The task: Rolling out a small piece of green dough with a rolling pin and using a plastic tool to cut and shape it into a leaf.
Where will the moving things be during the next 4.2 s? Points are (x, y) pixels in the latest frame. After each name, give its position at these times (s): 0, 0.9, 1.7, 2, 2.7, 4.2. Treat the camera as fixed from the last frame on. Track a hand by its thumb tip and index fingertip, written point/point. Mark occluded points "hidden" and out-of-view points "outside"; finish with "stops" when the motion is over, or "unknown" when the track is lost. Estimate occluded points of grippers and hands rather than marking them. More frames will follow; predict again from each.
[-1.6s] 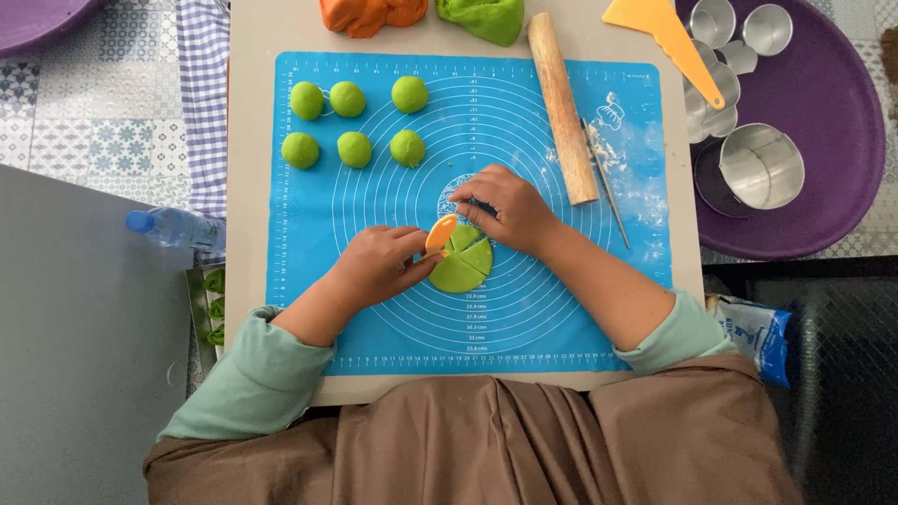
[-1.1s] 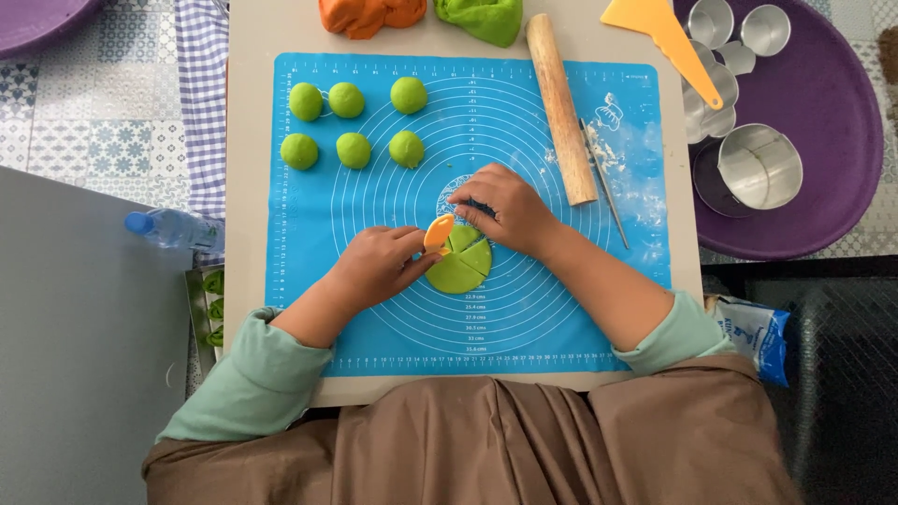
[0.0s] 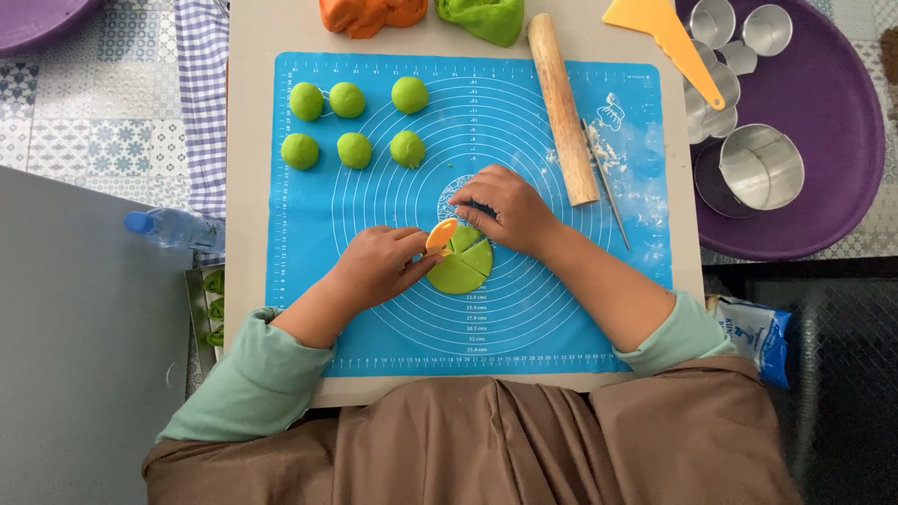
small yellow plastic scraper: (441, 238) (441, 241) (444, 244) (444, 245) (445, 247) (410, 239)
right hand: (453, 208)/(451, 202) (454, 208)/(451, 202) (452, 205)/(452, 200) (453, 205)/(452, 200) (454, 208)/(452, 202) (442, 264)/(435, 234)

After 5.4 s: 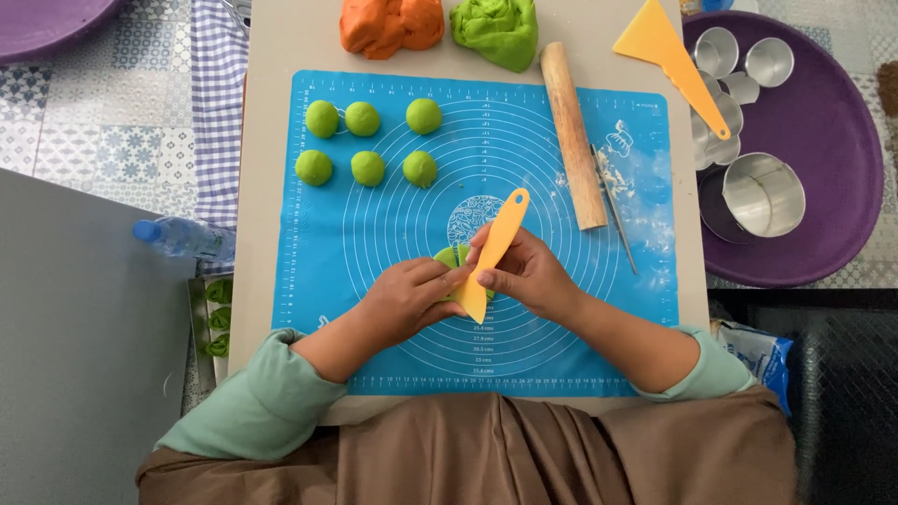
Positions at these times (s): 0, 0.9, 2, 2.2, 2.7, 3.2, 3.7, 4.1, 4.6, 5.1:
small yellow plastic scraper: (492, 252) (520, 239) (511, 274) (502, 288) (492, 299) (478, 305) (475, 345) (526, 196) (509, 197) (513, 202)
left hand: (464, 310)/(473, 269) (441, 310)/(461, 268) (432, 282)/(439, 252) (431, 287)/(434, 254) (430, 290)/(434, 255) (431, 290)/(434, 255) (434, 282)/(435, 254) (443, 278)/(441, 256) (440, 276)/(445, 251) (453, 272)/(452, 244)
right hand: (478, 278)/(471, 241) (502, 249)/(502, 228) (482, 297)/(489, 271) (479, 305)/(481, 282) (469, 317)/(472, 294) (456, 311)/(461, 296) (453, 349)/(460, 335) (515, 206)/(532, 160) (479, 251)/(475, 227) (470, 265)/(472, 250)

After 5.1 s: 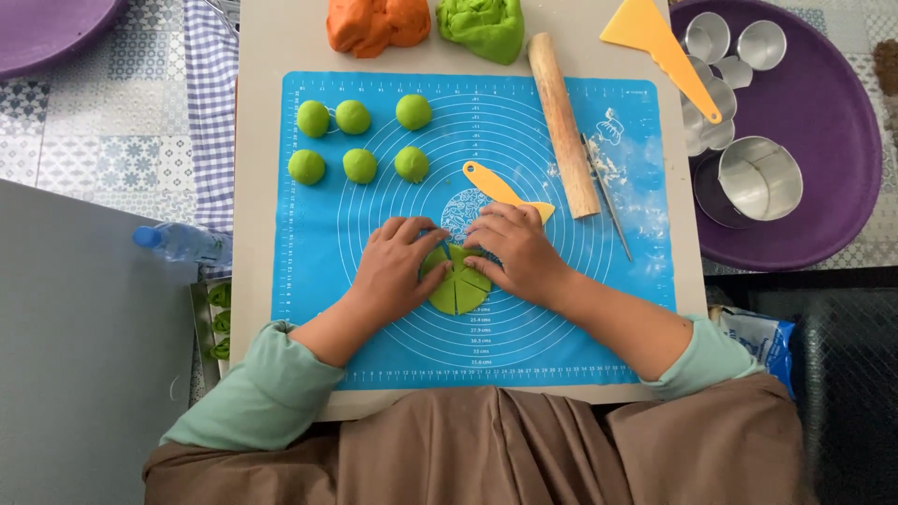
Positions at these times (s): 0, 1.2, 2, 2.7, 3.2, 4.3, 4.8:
left hand: (447, 265)/(445, 238) (452, 274)/(449, 260) (455, 268)/(450, 264) (459, 271)/(450, 262) (454, 271)/(454, 258) (445, 269)/(449, 261) (458, 286)/(448, 271)
right hand: (464, 257)/(466, 243) (459, 267)/(467, 261) (459, 265)/(464, 262) (452, 277)/(459, 263) (452, 277)/(463, 272) (454, 280)/(462, 261) (453, 276)/(460, 268)

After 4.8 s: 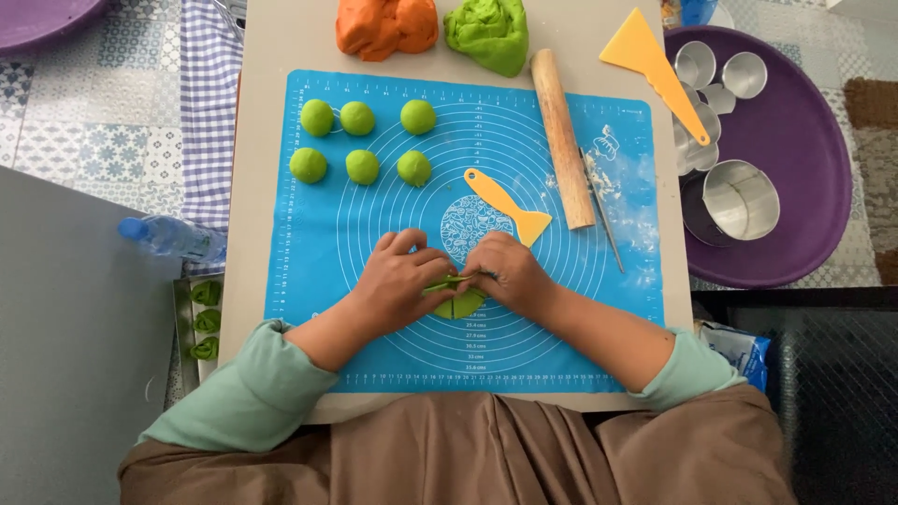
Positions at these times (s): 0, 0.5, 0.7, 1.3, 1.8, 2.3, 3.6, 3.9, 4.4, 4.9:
left hand: (458, 291)/(450, 275) (454, 285)/(450, 275) (455, 280)/(454, 279) (452, 271)/(452, 276) (457, 278)/(454, 280) (458, 278)/(450, 277) (445, 268)/(439, 268) (446, 277)/(441, 269) (448, 264)/(444, 267) (445, 274)/(446, 271)

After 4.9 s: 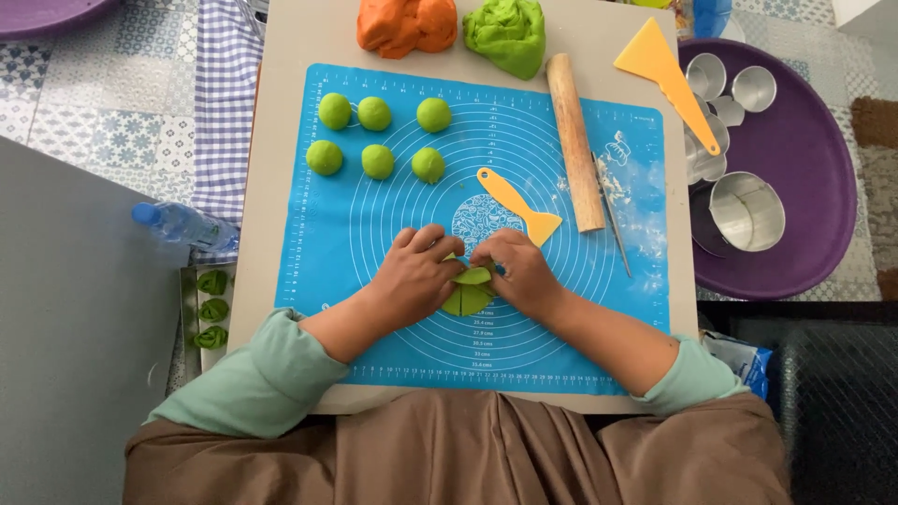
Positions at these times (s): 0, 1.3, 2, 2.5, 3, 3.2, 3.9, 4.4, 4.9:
left hand: (455, 272)/(457, 269) (461, 271)/(455, 274) (459, 277)/(450, 272) (447, 294)/(444, 291) (455, 295)/(449, 292) (454, 295)/(447, 293) (457, 294)/(451, 288) (458, 296)/(459, 283) (458, 298)/(459, 286)
right hand: (471, 267)/(475, 262) (463, 285)/(467, 264) (460, 279)/(459, 256) (463, 270)/(464, 261) (467, 268)/(467, 261) (467, 268)/(468, 262) (471, 272)/(469, 266) (468, 269)/(469, 269) (475, 274)/(471, 273)

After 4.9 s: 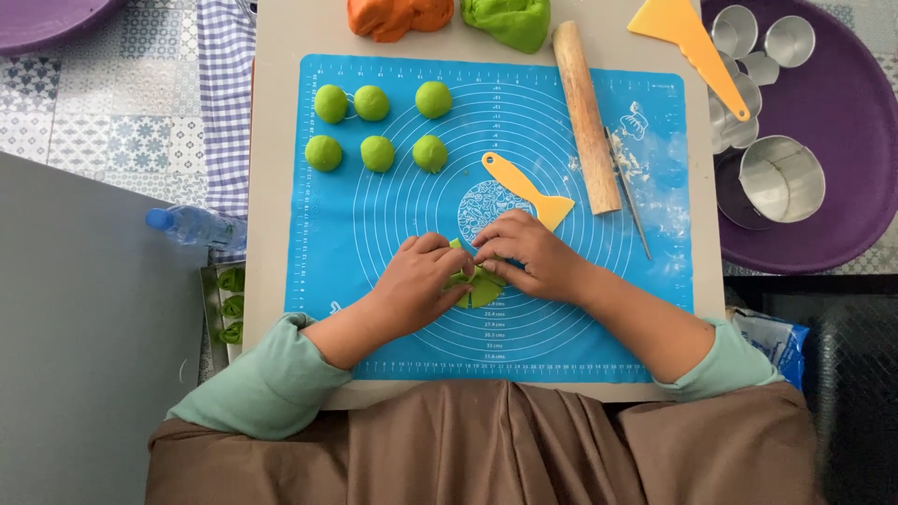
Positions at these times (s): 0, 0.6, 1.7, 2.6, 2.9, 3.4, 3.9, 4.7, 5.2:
left hand: (465, 288)/(465, 275) (466, 286)/(465, 274) (461, 285)/(459, 270) (453, 287)/(459, 260) (454, 279)/(460, 270) (475, 302)/(469, 296) (471, 295)/(472, 284) (466, 296)/(464, 290) (443, 259)/(432, 232)
right hand: (481, 263)/(476, 262) (478, 268)/(473, 256) (480, 275)/(484, 264) (488, 311)/(498, 274) (483, 305)/(494, 287) (480, 293)/(486, 283) (483, 286)/(492, 280) (482, 286)/(491, 281) (480, 292)/(488, 287)

